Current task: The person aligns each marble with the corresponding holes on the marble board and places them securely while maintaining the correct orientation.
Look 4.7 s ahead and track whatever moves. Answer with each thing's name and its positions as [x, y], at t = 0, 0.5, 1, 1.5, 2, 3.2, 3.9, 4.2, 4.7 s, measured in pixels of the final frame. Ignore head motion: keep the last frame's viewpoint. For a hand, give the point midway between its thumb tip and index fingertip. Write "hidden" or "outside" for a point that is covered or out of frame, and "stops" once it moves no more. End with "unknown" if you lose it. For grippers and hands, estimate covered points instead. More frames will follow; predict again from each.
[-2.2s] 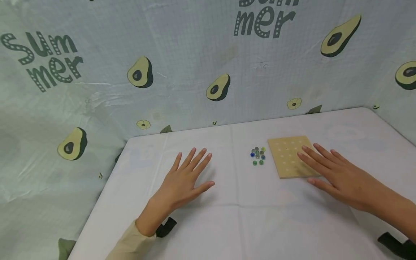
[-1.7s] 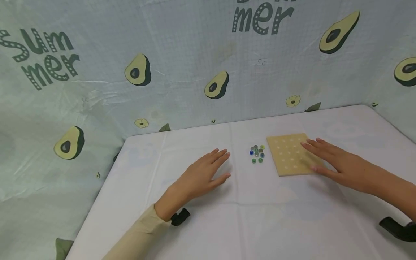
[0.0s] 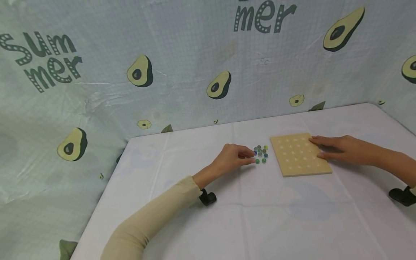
green glass marble: [257, 161] [257, 161] [258, 160] [258, 160] [259, 152] [267, 138] [277, 132] [280, 132] [281, 137]
left hand: [252, 159] [254, 158] [255, 160] [256, 161] [256, 154] [265, 139] [275, 133] [278, 132] [279, 137]

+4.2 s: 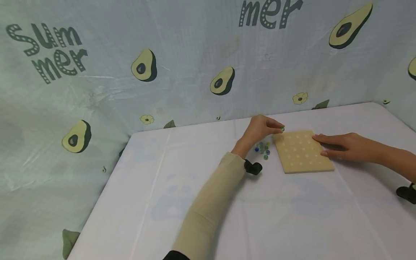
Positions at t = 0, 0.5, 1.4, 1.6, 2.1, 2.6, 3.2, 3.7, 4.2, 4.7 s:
left hand: [281, 129] [281, 135] [280, 138] [280, 138] [274, 136] [251, 142] [253, 143] [254, 145] [256, 146] [255, 141]

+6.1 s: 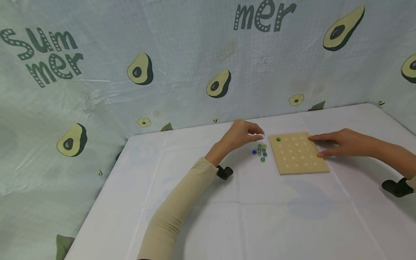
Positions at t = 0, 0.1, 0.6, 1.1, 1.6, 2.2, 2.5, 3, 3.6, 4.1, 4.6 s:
clear marble with red swirl: [264, 136] [265, 135] [272, 134] [280, 133] [283, 131] [286, 131] [286, 132] [287, 136] stops
left hand: [261, 136] [261, 136] [269, 135] [276, 133] [280, 132] [282, 132] [283, 133] [285, 136] [285, 137] [274, 127] [258, 133]

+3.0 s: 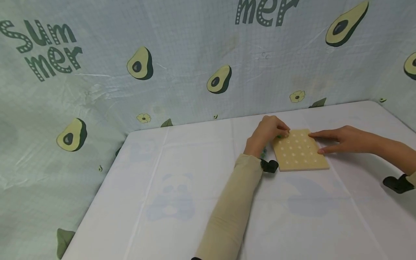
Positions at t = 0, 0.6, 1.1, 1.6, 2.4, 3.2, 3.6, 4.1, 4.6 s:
dark blue glass marble: [255, 148] [255, 148] [255, 148] [255, 148] [255, 148] [256, 148] [256, 148] [255, 144] [261, 140]
left hand: [286, 133] [286, 134] [274, 123] [259, 130] [251, 147] [253, 150] [253, 149] [252, 145] [258, 142]

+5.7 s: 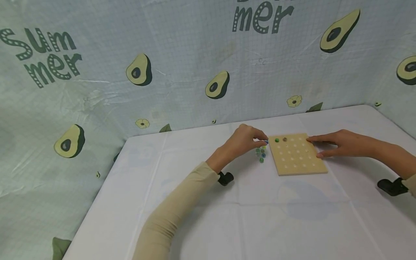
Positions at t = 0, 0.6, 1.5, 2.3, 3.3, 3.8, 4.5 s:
dark blue glass marble: [267, 142] [274, 139] [287, 139] [290, 137] [293, 137] stops
left hand: [264, 143] [272, 140] [284, 140] [288, 138] [290, 137] [291, 138] [271, 133]

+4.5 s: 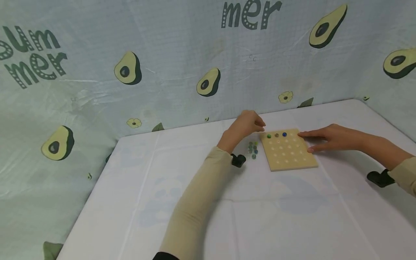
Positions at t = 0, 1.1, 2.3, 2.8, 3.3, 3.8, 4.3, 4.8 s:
clear greenish glass marble: [250, 143] [251, 143] [248, 136] [254, 135] [262, 134] [270, 132] [276, 132] [286, 132]
left hand: [262, 129] [248, 145] [245, 137] [251, 135] [258, 134] [267, 133] [273, 132] [282, 133]

